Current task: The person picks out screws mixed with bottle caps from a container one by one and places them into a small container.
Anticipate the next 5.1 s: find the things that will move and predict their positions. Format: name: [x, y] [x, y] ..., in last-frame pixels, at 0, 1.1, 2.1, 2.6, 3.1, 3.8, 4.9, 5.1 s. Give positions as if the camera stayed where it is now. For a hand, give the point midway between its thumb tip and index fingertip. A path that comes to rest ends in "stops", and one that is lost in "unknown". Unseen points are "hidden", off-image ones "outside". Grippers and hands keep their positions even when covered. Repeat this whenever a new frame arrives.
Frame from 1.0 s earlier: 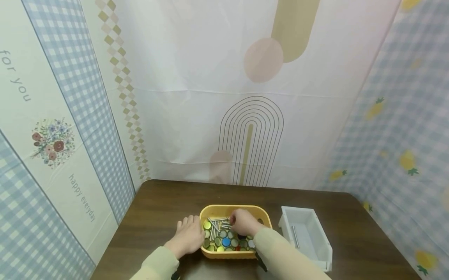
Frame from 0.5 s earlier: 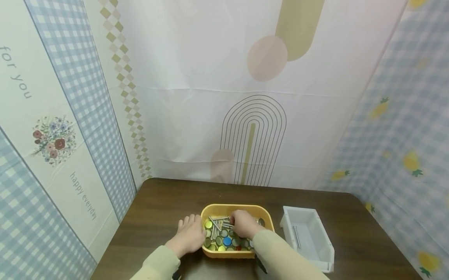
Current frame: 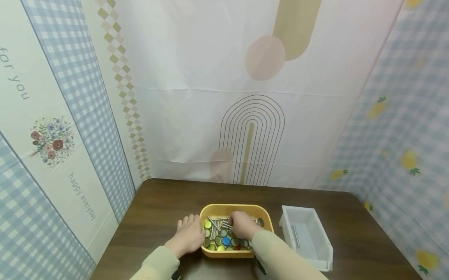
long silver screw: [231, 223] [252, 210] [287, 209] [294, 220] [294, 230] [294, 233] stops
right hand: [238, 225] [253, 213] [287, 209] [296, 221] [297, 231] [297, 231] [275, 205] [260, 208]

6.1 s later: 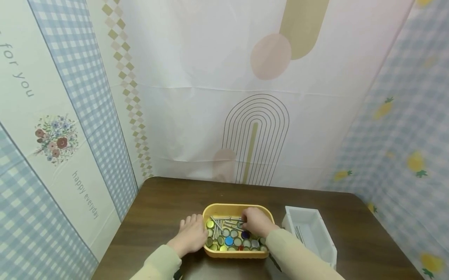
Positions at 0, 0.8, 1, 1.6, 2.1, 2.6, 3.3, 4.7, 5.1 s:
long silver screw: hidden hidden hidden [238, 220] [239, 219] [240, 220] [240, 220] [271, 212] [297, 216]
right hand: [245, 225] [245, 224] [244, 223] [247, 220] [246, 221] [247, 221] [247, 221] [270, 208] [296, 209]

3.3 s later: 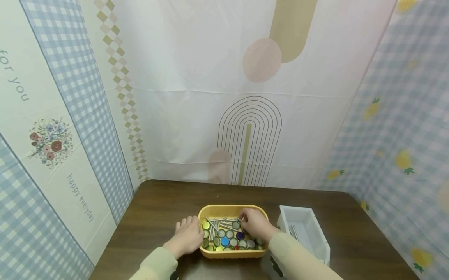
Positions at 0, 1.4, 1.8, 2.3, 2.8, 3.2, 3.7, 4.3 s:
long silver screw: [235, 220] [265, 211] [290, 214] [293, 227] [293, 233] [293, 234] stops
right hand: [242, 221] [265, 207] [290, 208] [296, 227] [297, 232] [298, 233] [298, 233] [284, 211]

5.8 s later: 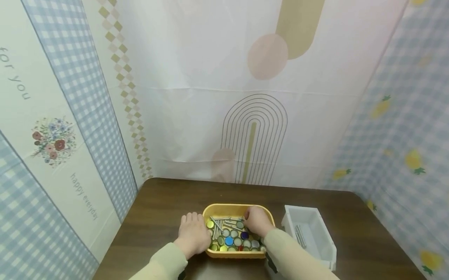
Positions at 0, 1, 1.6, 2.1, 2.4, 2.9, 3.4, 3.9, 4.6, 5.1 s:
long silver screw: [242, 219] [243, 218] [263, 212] [289, 213] [295, 217] [297, 226] [297, 234] stops
right hand: [249, 222] [249, 221] [263, 212] [290, 209] [296, 213] [298, 223] [298, 230] stops

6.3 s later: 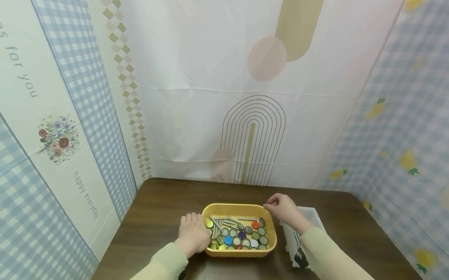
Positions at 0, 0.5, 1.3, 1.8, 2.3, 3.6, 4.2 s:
right hand: [268, 205] [252, 218] [252, 221] [250, 221] [250, 218] [244, 216] [253, 214]

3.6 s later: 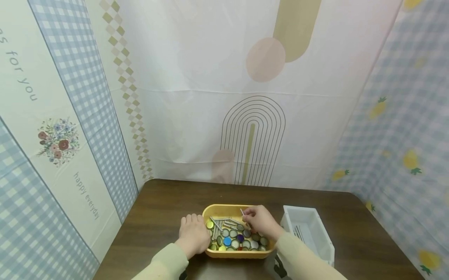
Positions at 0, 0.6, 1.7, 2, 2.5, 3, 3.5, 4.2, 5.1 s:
long silver screw: [244, 215] [253, 213] [297, 214] [297, 226] [297, 232] [297, 236] [301, 236] stops
right hand: [244, 217] [253, 215] [298, 213] [300, 228] [299, 232] [300, 230] [290, 210] [236, 215] [237, 226]

